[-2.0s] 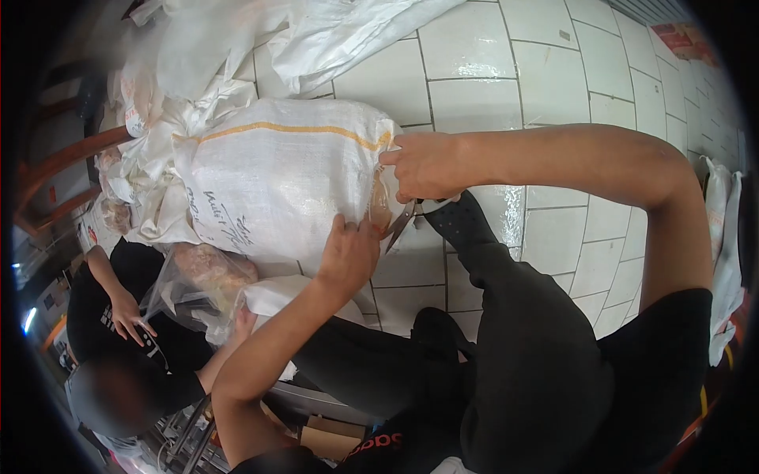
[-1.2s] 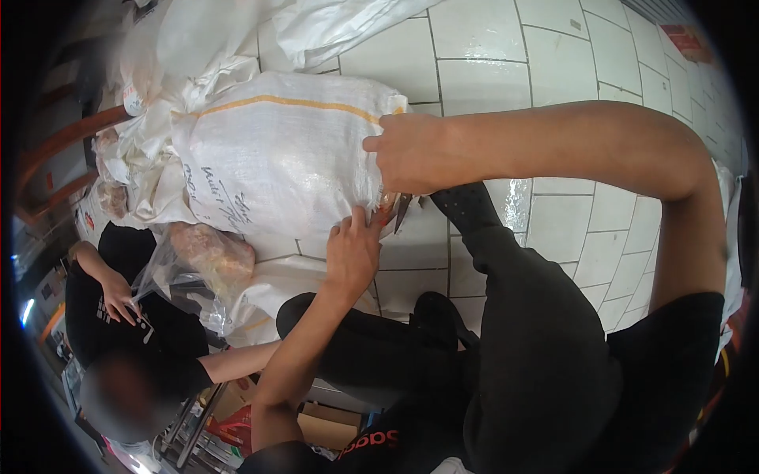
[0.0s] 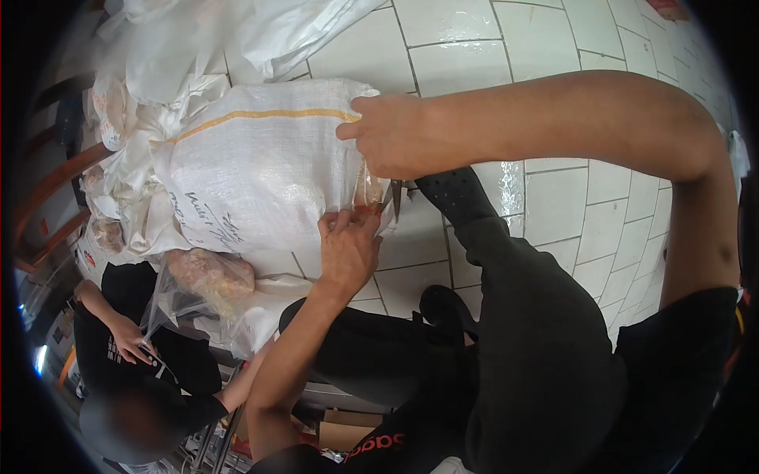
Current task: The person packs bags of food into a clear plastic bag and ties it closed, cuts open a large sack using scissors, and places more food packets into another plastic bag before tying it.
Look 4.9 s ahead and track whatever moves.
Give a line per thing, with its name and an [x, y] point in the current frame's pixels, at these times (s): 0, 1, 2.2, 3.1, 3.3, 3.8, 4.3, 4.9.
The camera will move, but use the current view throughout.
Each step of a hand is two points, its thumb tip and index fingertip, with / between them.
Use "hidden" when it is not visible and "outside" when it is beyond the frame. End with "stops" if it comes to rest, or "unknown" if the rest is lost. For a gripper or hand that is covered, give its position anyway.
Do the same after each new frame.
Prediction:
metal scissors: [397, 193] [440, 176] [392, 198] [356, 215] [338, 220] [331, 225] [292, 252] [297, 266]
large white woven sack: [267, 169] [263, 193] [223, 233] [206, 243] [209, 237] [215, 245] [218, 280] [234, 289]
left hand: [377, 240]/[376, 219] [385, 237]/[378, 225] [361, 238]/[349, 239] [374, 249]/[362, 256] [347, 234]/[306, 236] [312, 224]/[299, 226] [300, 271]/[300, 281] [305, 288]/[306, 293]
right hand: [405, 164]/[406, 156] [491, 198]/[458, 159] [446, 239]/[393, 205] [384, 249]/[364, 217] [364, 253]/[344, 223] [358, 263]/[343, 225] [310, 282]/[312, 239] [313, 297]/[314, 254]

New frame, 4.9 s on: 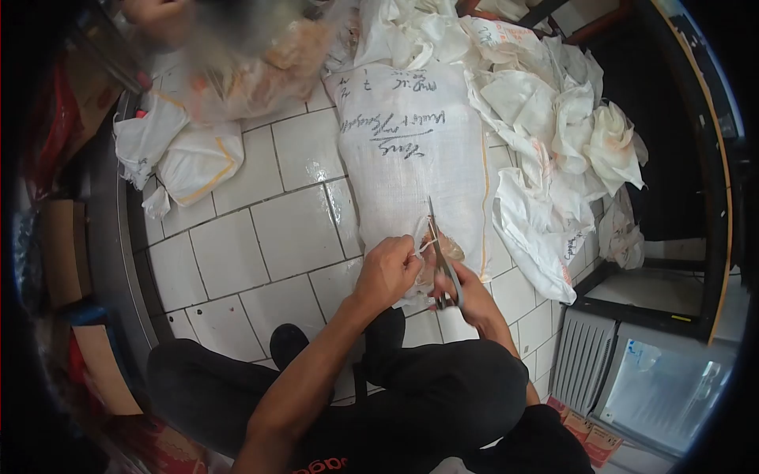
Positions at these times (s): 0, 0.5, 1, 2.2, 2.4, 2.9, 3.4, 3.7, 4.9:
metal scissors: [440, 255] [431, 206] [434, 220] [404, 125] [402, 104] [411, 83] [524, 249] [513, 258] [464, 294]
large white woven sack: [415, 178] [413, 173] [414, 171] [406, 174] [400, 173] [401, 171] [410, 176] stops
small white sack with yellow stripe: [184, 152] [184, 152] [184, 152] [184, 152] [184, 152] [184, 152] [184, 152] [184, 152] [280, 247]
left hand: [414, 257]/[405, 257] [398, 258]/[388, 253] [413, 186]/[408, 180] [376, 189]/[370, 189] [365, 195]/[359, 196] [339, 201]/[332, 202] [334, 210]/[328, 210] [274, 209]/[264, 192] [307, 228]/[311, 230]
right hand: [433, 277]/[429, 260] [430, 219]/[425, 222] [424, 232]/[421, 228] [386, 124]/[398, 132] [388, 86]/[396, 103] [394, 69]/[402, 83] [520, 274]/[527, 258] [473, 309]/[479, 301] [301, 261]/[284, 189]

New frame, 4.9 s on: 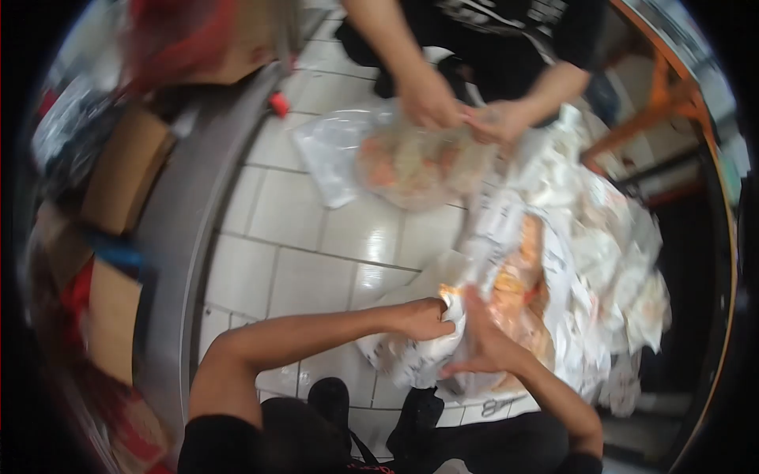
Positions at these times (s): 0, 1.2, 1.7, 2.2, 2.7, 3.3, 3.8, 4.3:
stack of clear plastic bags: [332, 152] [317, 178] [287, 224] [291, 230] [286, 264] [376, 335] stops
clear plastic bag: hidden hidden hidden [289, 227] [226, 171] hidden [715, 290] [579, 342]
left hand: [447, 326]/[440, 325] [297, 222]/[297, 219] [298, 270]/[285, 254] [280, 220]/[279, 208] [210, 45]/[195, 43] unknown
right hand: [447, 357]/[462, 294] [564, 394]/[565, 391] [556, 356]/[560, 351] [575, 359]/[578, 352] [580, 340]/[583, 311] unknown

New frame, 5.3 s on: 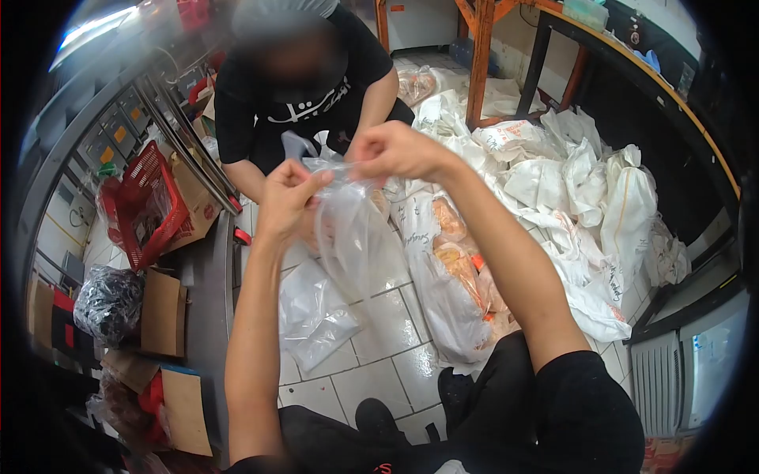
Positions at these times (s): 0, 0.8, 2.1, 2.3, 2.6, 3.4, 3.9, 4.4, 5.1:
clear plastic bag: [350, 225] [344, 204] [361, 218] [355, 204] [379, 196] [337, 130] [352, 253] [343, 260] [324, 277]
left hand: [321, 174]/[309, 180] [298, 207]/[291, 210] [286, 225]/[272, 227] [272, 224]/[257, 227] [325, 251]/[297, 194] [273, 165]/[255, 172] [296, 223]/[286, 222] [293, 237]/[285, 243] [314, 239]/[305, 245]
right hand: [352, 179]/[365, 167] [391, 169]/[404, 164] [435, 175]/[437, 167] [437, 164]/[444, 171] [401, 131]/[420, 122] [396, 119]/[418, 111] [393, 167]/[378, 163] [430, 200]/[421, 195] [445, 279]/[456, 269]

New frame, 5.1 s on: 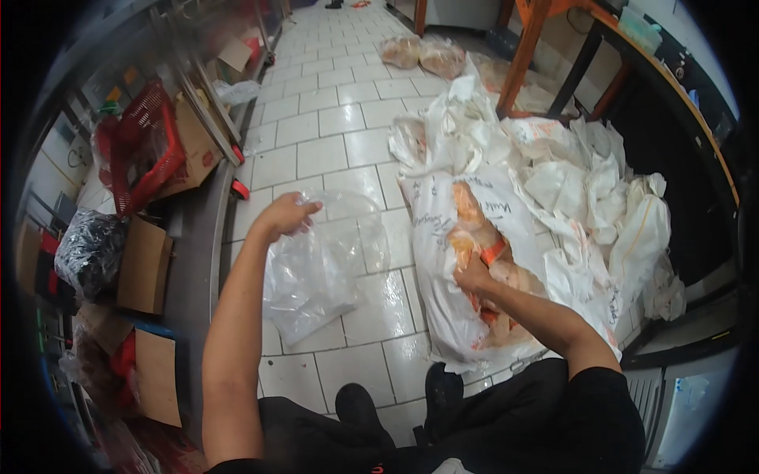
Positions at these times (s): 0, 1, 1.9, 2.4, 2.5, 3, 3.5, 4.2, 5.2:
clear plastic bag: [326, 249] [310, 250] [374, 269] [383, 257] [379, 253] [337, 247] [360, 267] [366, 271] [461, 255]
food packet with orange label: [466, 255] [457, 241] [431, 253] [416, 260] [415, 259] [339, 236] [357, 268] [379, 278] hidden
food packet with orange label: [512, 282] [512, 282] [512, 282] [512, 282] [512, 282] [512, 282] [520, 289] [502, 315] hidden
left hand: [322, 204]/[310, 209] [299, 192]/[283, 195] [390, 210]/[389, 217] [381, 220]/[367, 192] [363, 209]/[347, 180] [312, 186]/[279, 143] [324, 266]/[325, 207] [393, 246]/[389, 186] [495, 288]/[470, 209]
right hand: [453, 269]/[466, 260] [472, 233]/[487, 234] [397, 284]/[397, 270] [465, 274]/[470, 278] [475, 252]/[475, 261] [479, 291]/[478, 270] [519, 307]/[531, 277] [519, 312]/[500, 290] [419, 280]/[416, 256]

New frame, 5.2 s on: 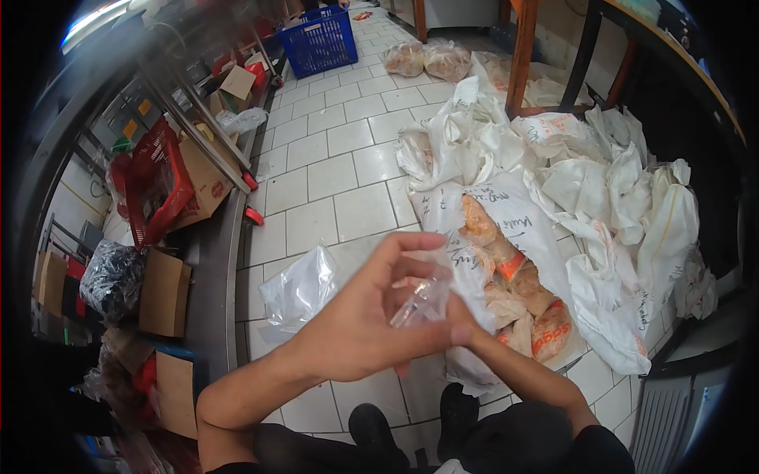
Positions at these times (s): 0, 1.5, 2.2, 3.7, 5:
clear plastic bag: [417, 302] [345, 292] [383, 321] [381, 316] [374, 326]
food packet with orange label: hidden [385, 301] [426, 322] [416, 319] [410, 329]
food packet with orange label: hidden [338, 300] [353, 322] [359, 320] [356, 327]
food packet with orange label: [522, 332] [522, 332] [522, 332] [533, 337] [535, 297]
left hand: [453, 342]/[435, 244] [309, 282]/[299, 243] [310, 329]/[289, 225] [343, 313]/[327, 251] [308, 298]/[310, 247]
right hand: [417, 306]/[417, 279] [499, 305]/[512, 299] [510, 321]/[531, 297] [498, 342]/[535, 323] [549, 305]/[543, 297]

